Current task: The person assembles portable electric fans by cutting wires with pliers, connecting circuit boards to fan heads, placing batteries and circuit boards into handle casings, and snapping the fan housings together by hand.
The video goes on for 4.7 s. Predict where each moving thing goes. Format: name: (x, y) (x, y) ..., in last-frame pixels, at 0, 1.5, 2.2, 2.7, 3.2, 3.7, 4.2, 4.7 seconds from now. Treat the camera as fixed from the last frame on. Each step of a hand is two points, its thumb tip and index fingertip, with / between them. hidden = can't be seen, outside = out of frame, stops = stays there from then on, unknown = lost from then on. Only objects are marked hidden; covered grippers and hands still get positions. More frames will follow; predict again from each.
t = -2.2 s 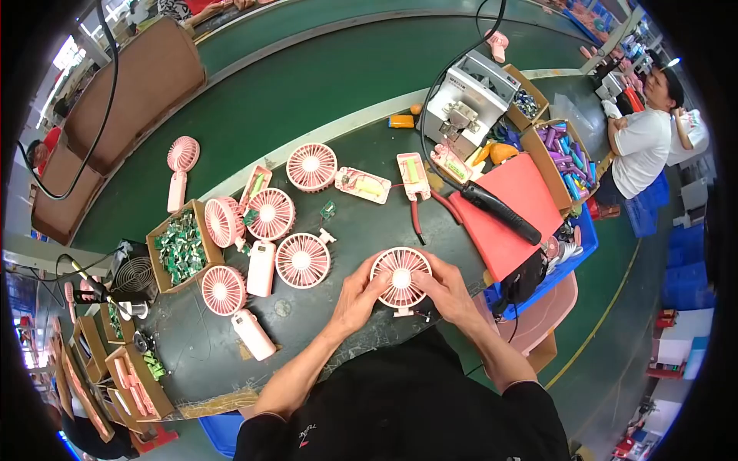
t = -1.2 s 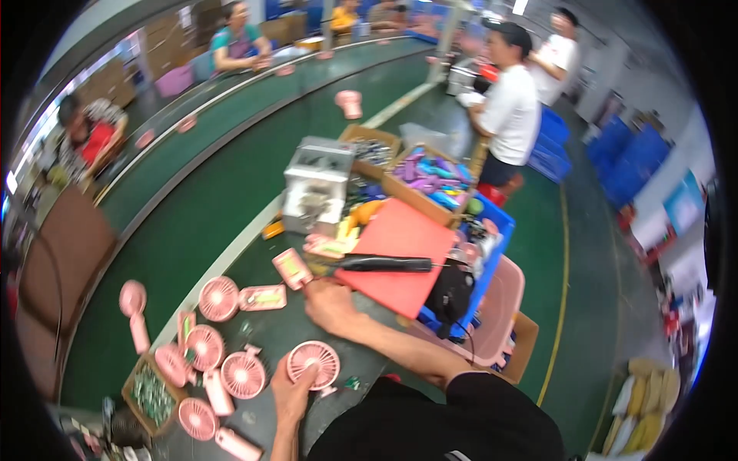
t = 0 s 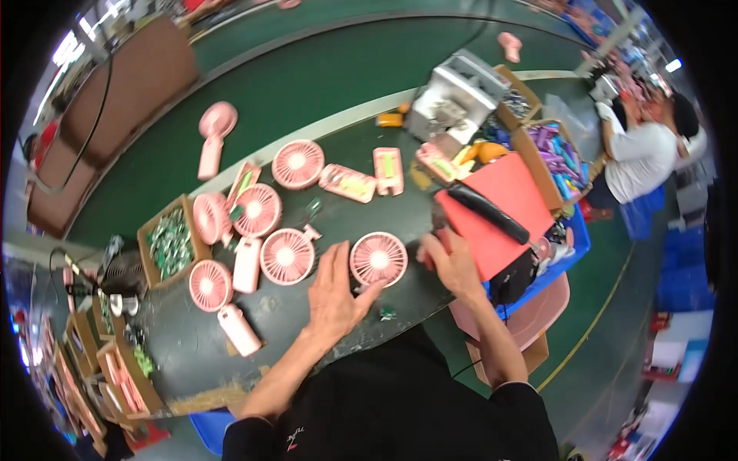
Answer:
pink fan head: (378, 259) (360, 261) (361, 259) (361, 261) (359, 262) (359, 259) (362, 261) (368, 259)
red-handled pliers: (437, 234) (421, 280) (410, 264) (394, 268) (396, 264) (382, 264) (411, 257) (411, 251)
left hand: (379, 284)/(345, 245) (391, 286)/(351, 232) stops
right hand: (428, 237)/(427, 251) (421, 290)/(412, 270) (417, 281)/(411, 250) (416, 275)/(403, 248) (419, 275)/(396, 253) (415, 277)/(383, 258) (417, 274)/(398, 245) (415, 267)/(409, 232)

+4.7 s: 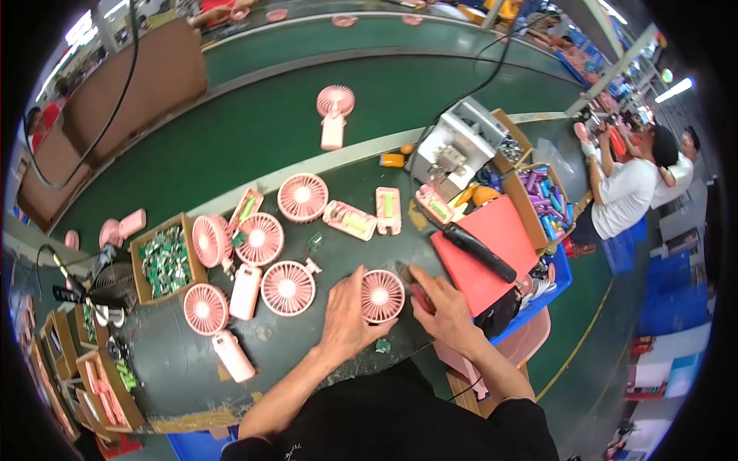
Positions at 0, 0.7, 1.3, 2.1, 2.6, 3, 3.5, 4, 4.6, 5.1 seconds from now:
pink fan head: (381, 295) (403, 308) (407, 308) (387, 202) (267, 106) (254, 117) (227, 58) stops
red-handled pliers: (415, 288) (416, 251) stops
pink handheld fan: (114, 232) (114, 232) (114, 232) (114, 232) (114, 232) (114, 232) (114, 232) (173, 155) (331, 161) (378, 176)
left hand: (389, 320)/(361, 268) (373, 317)/(343, 271) (373, 316)/(350, 274) (384, 317)/(349, 271) (383, 315)/(368, 327) (388, 310)/(376, 326) (392, 305)/(379, 322) (395, 309)/(384, 318) (382, 305)/(370, 318) (372, 304)/(365, 312)
right hand: (416, 303)/(414, 269) (361, 305)/(371, 268) (358, 304)/(370, 274) (420, 196)/(412, 187) (308, 107)/(310, 116) (288, 109)/(298, 122) (210, 180)/(206, 157) (236, 161)/(234, 163) (359, 222)/(342, 197) (377, 237)/(363, 218)

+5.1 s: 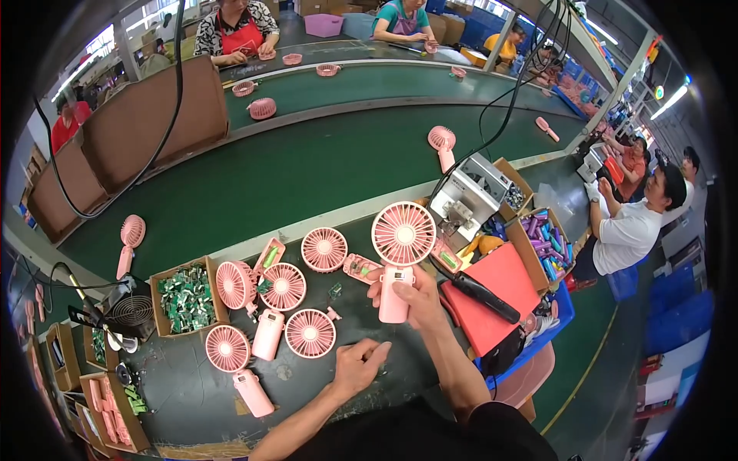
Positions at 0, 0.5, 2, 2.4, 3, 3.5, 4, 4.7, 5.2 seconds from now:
pink handheld fan: (404, 237) (370, 297) (381, 313) (382, 316) (396, 321) (392, 327) (392, 329) (382, 321) (375, 381)
left hand: (388, 345)/(381, 353) (369, 340)/(373, 334) (374, 351)/(373, 345) (375, 354)/(373, 348) (396, 367)/(389, 353) (392, 371)/(386, 357) (394, 371)/(386, 357) (380, 365)/(373, 355) (356, 415)/(362, 397)
right hand: (396, 286)/(382, 268) (380, 341)/(374, 318) (389, 370)/(396, 355) (385, 371)/(390, 357) (397, 374)/(398, 364) (395, 374)/(398, 365) (395, 378)/(396, 369) (397, 371)/(405, 349) (369, 392)/(357, 360)

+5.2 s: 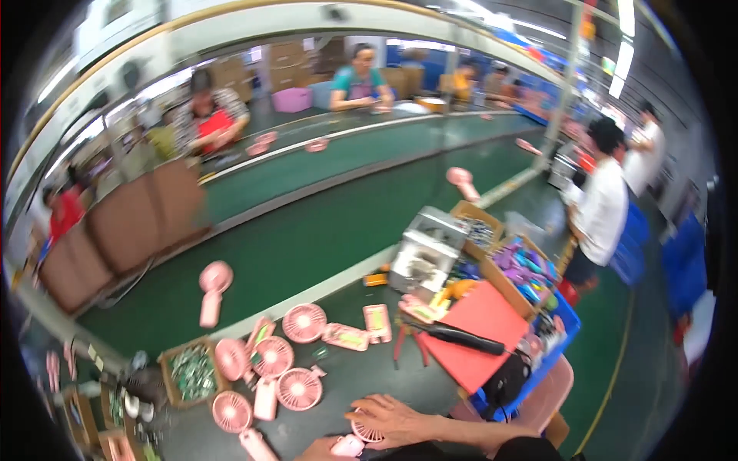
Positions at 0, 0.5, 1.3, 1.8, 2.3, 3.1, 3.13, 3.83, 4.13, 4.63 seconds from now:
pink handheld fan: (367, 431) (370, 410) (366, 406) (365, 404) (371, 401) (366, 405) (366, 405) (351, 404) stops
pink handle casing with green battery: hidden hidden hidden hidden hidden (340, 426) (341, 425) (348, 452) (356, 448) (359, 448)
small green circuit board: hidden hidden hidden hidden hidden (347, 420) (347, 420) (350, 433) (355, 430) (359, 432)
left hand: outside/(360, 448) (348, 441)/(335, 424) (344, 437)/(328, 428) (342, 432)/(336, 425) (349, 425)/(333, 416) (351, 439)/(332, 415) (350, 439)/(332, 415) (353, 435)/(357, 437) (356, 432)/(362, 432) (347, 425)/(358, 428)
right hand: (366, 443)/(348, 415) (381, 429)/(354, 399) (387, 420)/(348, 398) (388, 416)/(347, 395) (395, 409)/(353, 391) (385, 418)/(347, 396) (384, 418)/(346, 396) (381, 408)/(349, 384) (392, 426)/(383, 409) (380, 434)/(374, 424)

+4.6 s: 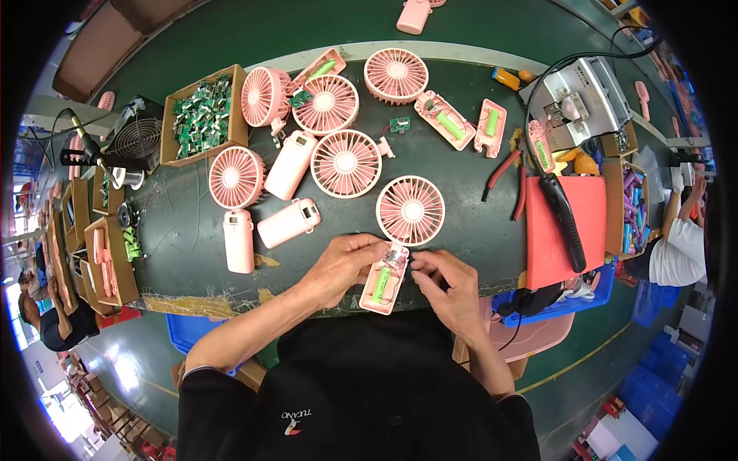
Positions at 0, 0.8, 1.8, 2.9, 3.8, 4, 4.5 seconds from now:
pink handheld fan: (409, 211) (409, 207) (405, 208) (417, 202) (417, 202) (396, 200) (381, 195)
pink handle casing with green battery: (383, 281) (384, 280) (383, 282) (400, 284) (395, 279) (378, 282) (369, 282)
left hand: (385, 244)/(394, 252) (387, 242)/(396, 247) (386, 244)/(396, 247) (394, 252)/(410, 252) (389, 264)/(403, 243) (376, 260)/(386, 242) (362, 267)/(373, 233)
right hand: (416, 275)/(418, 258) (417, 268)/(417, 253) (415, 269)/(414, 253) (415, 260)/(410, 249) (410, 265)/(406, 247) (399, 268)/(391, 248) (372, 270)/(370, 258)

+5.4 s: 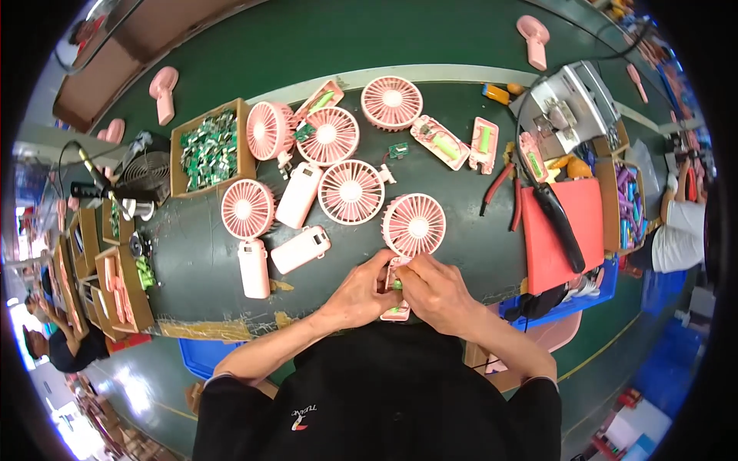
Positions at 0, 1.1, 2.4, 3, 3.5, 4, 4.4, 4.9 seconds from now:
red-handled pliers: (506, 188) (506, 188) (506, 188) (506, 188) (506, 188) (506, 188) (500, 186) (506, 205)
pink handheld fan: (414, 225) (430, 221) (430, 218) (419, 198) (421, 209) stops
pink handle casing with green battery: (395, 297) (401, 292) (447, 291) (446, 280) (457, 282) (455, 291) (470, 274) (470, 274)
small green circuit board: (395, 271) (421, 280) (447, 253) (445, 245) (447, 248) (436, 270) stops
left hand: (401, 299)/(402, 266) (404, 293)/(402, 261) (412, 267)/(423, 254) (406, 246)/(411, 237) (411, 259)/(414, 247) (439, 283)/(445, 257) (441, 283)/(447, 257) (435, 277)/(442, 262)
right hand: (410, 288)/(403, 273) (427, 288)/(424, 281) (450, 264)/(451, 246) (446, 259)/(449, 236) (450, 260)/(453, 253) (449, 277)/(452, 268) (493, 179)/(508, 165) (508, 220)/(514, 205)

